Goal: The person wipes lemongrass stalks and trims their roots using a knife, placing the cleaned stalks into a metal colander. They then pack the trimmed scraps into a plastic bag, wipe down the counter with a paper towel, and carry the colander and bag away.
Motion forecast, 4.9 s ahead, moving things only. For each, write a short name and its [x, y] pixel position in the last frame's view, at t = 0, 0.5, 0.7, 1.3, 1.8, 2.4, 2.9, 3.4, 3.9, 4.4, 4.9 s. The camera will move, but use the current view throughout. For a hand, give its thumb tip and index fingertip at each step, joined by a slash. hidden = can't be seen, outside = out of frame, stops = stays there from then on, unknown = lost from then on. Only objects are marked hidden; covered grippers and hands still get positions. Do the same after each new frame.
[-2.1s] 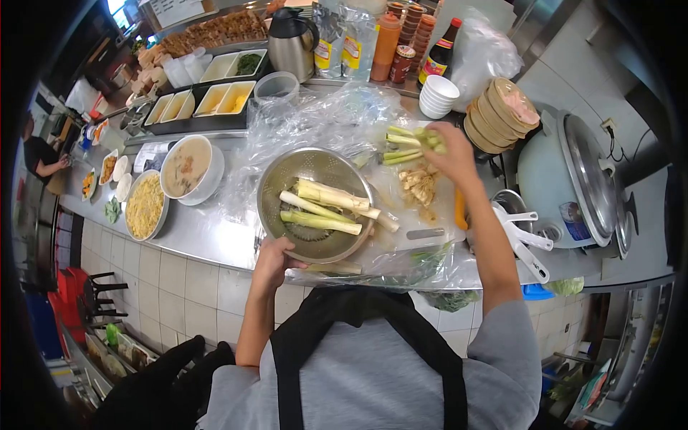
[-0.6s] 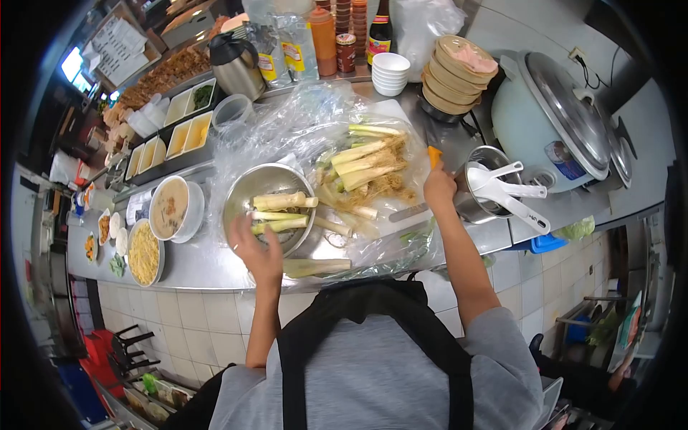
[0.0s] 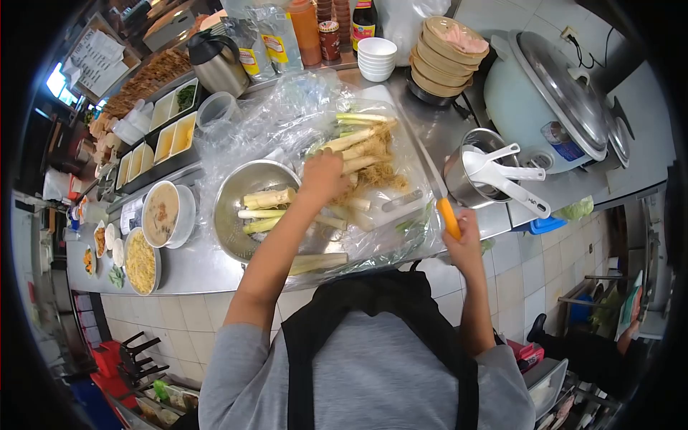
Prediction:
long knife with orange handle: [439, 188] [445, 207] [449, 200] [432, 210] [423, 223] [406, 218] [399, 212] [426, 214] [428, 221] [410, 222] [413, 225]
thick pale lemongrass stalk: [360, 164] [344, 175] [361, 195] [355, 195] [356, 197] [351, 193] [330, 199] [268, 205] stops
thick pale lemongrass stalk: [341, 158] [341, 158] [341, 158] [341, 158] [341, 158] [341, 158] [341, 158] [345, 152] [352, 184] [348, 189] [355, 192]
left hand: [344, 179]/[339, 164] [320, 191]/[317, 180] [345, 217]/[344, 201] [348, 215]/[341, 195] [341, 214]/[348, 194] [336, 210]/[342, 189] [318, 228]/[320, 204] [337, 165]/[340, 152] [345, 198]/[344, 187] [341, 204]/[343, 192] [347, 203]/[351, 195]
right hand: [447, 225]/[454, 217] [473, 250]/[476, 239] [476, 238]/[480, 228] [470, 246]/[471, 237] [462, 263]/[466, 250] [439, 254]/[447, 244] [429, 251]/[437, 240] [452, 253]/[462, 244] [458, 260]/[466, 254] [446, 260]/[453, 256] [452, 266]/[458, 257]

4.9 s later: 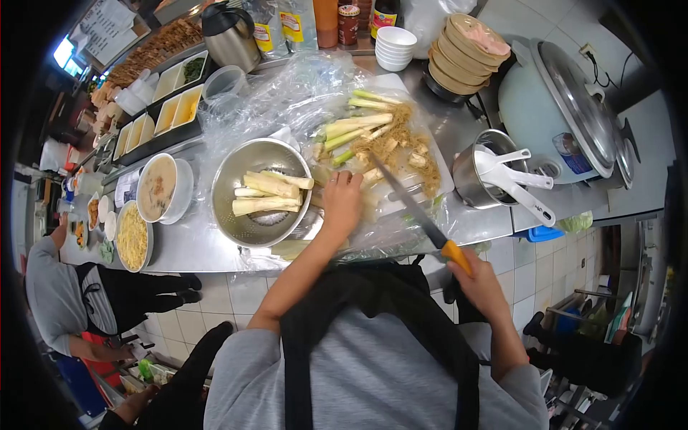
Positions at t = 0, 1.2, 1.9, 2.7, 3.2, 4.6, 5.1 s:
long knife with orange handle: [421, 218] [418, 215] [414, 204] [445, 220] [443, 210] [403, 192] [412, 198]
thick pale lemongrass stalk: [363, 180] [363, 183] [241, 182] stops
pair of slender lemongrass stalks: [356, 144] [356, 144] [356, 144] [358, 150] [357, 170] [358, 187] [255, 190]
left hand: [354, 190]/[359, 182] [356, 197]/[356, 178] [343, 162]/[345, 149] [344, 171]/[344, 157] [342, 198]/[346, 170] [342, 212]/[343, 190] [334, 148]/[340, 125]
right hand: [457, 265]/[464, 256] [439, 257]/[449, 251] [445, 245]/[455, 241] [473, 262]/[480, 258] [466, 251]/[473, 250] [432, 237]/[444, 231] [439, 245]/[449, 244]

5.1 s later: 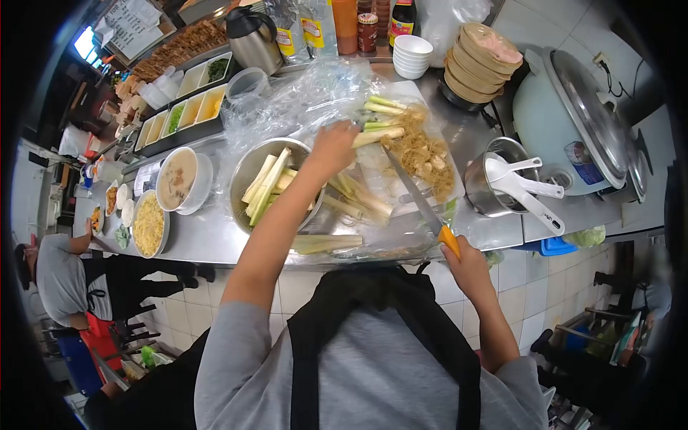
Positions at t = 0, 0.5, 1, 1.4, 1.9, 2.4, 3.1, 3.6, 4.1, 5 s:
long knife with orange handle: [421, 201] [419, 206] [421, 204] [402, 181] [416, 193] [424, 207] [428, 203] [432, 208] [432, 201] [423, 212]
thick yellowish lemongrass stalk: [372, 135] [367, 165] [365, 166] [364, 167] [281, 163] hidden hidden hidden hidden hidden
bunch of thin lemongrass stalks: [387, 107] [387, 107] [387, 107] [387, 107] [387, 107] [394, 108] [393, 87] [372, 109] [373, 118] [364, 165]
left hand: [349, 149]/[356, 128] [357, 183]/[358, 178] [351, 184]/[353, 167] [357, 190]/[358, 179] [288, 185]/[292, 162] [382, 133]/[389, 105] [384, 97]/[388, 75] [354, 118]/[364, 102] [355, 132]/[361, 113] [351, 160]/[353, 153]
right hand: [446, 248]/[456, 248] [442, 253]/[451, 256] [446, 246]/[458, 244] [432, 226]/[442, 220] [439, 232]/[450, 229] [441, 252]/[451, 253] [444, 250]/[454, 250] [447, 245]/[458, 246] [453, 244]/[461, 249] [448, 264]/[457, 264]

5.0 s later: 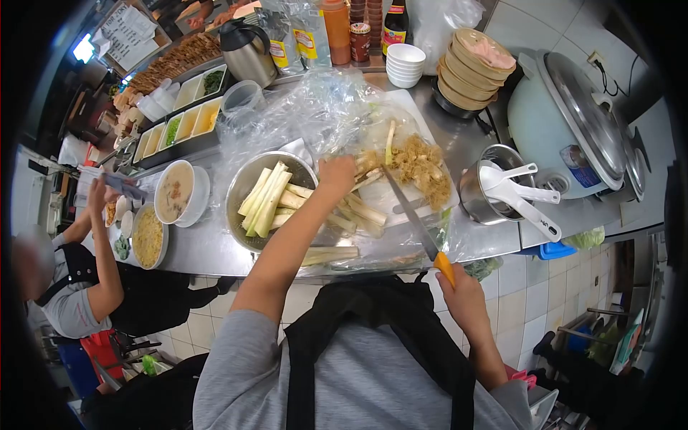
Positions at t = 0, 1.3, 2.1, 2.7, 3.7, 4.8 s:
long knife with orange handle: [417, 224] [404, 211] [393, 197] [399, 194] [417, 218] [417, 215]
left hand: [345, 172]/[347, 165] [363, 184]/[356, 164] [356, 175]/[357, 161] [353, 190]/[348, 172] [367, 189]/[363, 180] [354, 184]/[359, 175]
right hand: [442, 275]/[452, 275] [423, 261]/[434, 255] [412, 241]/[421, 235] [413, 227]/[421, 221] [446, 264]/[455, 261] [446, 265]/[456, 263]

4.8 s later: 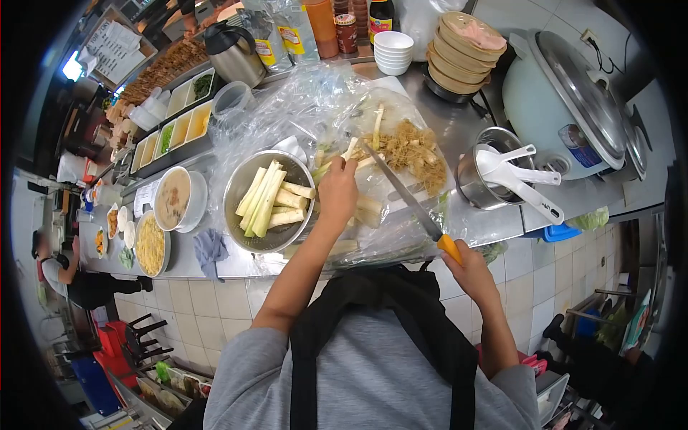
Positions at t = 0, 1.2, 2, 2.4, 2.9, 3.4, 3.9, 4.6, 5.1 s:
long knife with orange handle: [414, 204] [406, 206] [435, 198] [431, 210] [436, 215] [400, 220] [423, 200] [411, 218] [406, 219]
bunch of thin lemongrass stalks: [346, 158] [354, 150] [307, 165] [262, 192] [257, 198] stops
single thin lemongrass stalk: [377, 126] [377, 126] [377, 126] [377, 126] [376, 118] [371, 121] [374, 105] [359, 184] [355, 186]
left hand: [348, 177]/[352, 168] [350, 172]/[340, 149] [306, 172]/[320, 166] [290, 184]/[271, 161] [370, 125]/[376, 125] [370, 133]/[372, 123] [381, 108]/[386, 98] [354, 193]/[355, 185] [354, 196]/[358, 187]
right hand: [446, 254]/[456, 251] [437, 253]/[447, 254] [452, 251]/[456, 257] [447, 258]/[453, 264] [450, 273]/[455, 278] [427, 258]/[438, 257] [443, 241]/[452, 245] [441, 265]/[450, 263] [434, 267]/[445, 260]

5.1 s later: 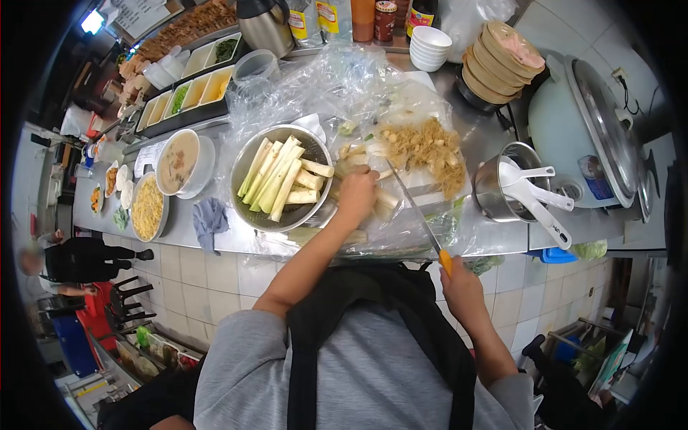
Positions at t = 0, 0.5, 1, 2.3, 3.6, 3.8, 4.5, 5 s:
long knife with orange handle: [421, 218] [428, 200] [455, 188] [443, 203] [453, 207] [457, 205] [454, 223] [463, 129]
single thin lemongrass stalk: [376, 176] [278, 162] hidden hidden hidden hidden hidden hidden
white paper towel: [311, 125] [311, 125] [311, 125] [422, 158] [371, 135] [468, 216] [439, 145] [385, 210]
left hand: [371, 185]/[377, 177] [289, 163]/[287, 147] [305, 213]/[321, 198] [432, 187]/[428, 173] [370, 136]/[369, 127] [448, 222]/[455, 215] [429, 146]/[435, 135] [375, 204]/[377, 199]
right hand: [442, 271]/[454, 265] [452, 249]/[459, 251] [471, 245]/[482, 229] [447, 252]/[461, 231] [461, 270]/[472, 252] [476, 258]/[457, 249] [489, 276]/[467, 270] [459, 166]/[469, 151]

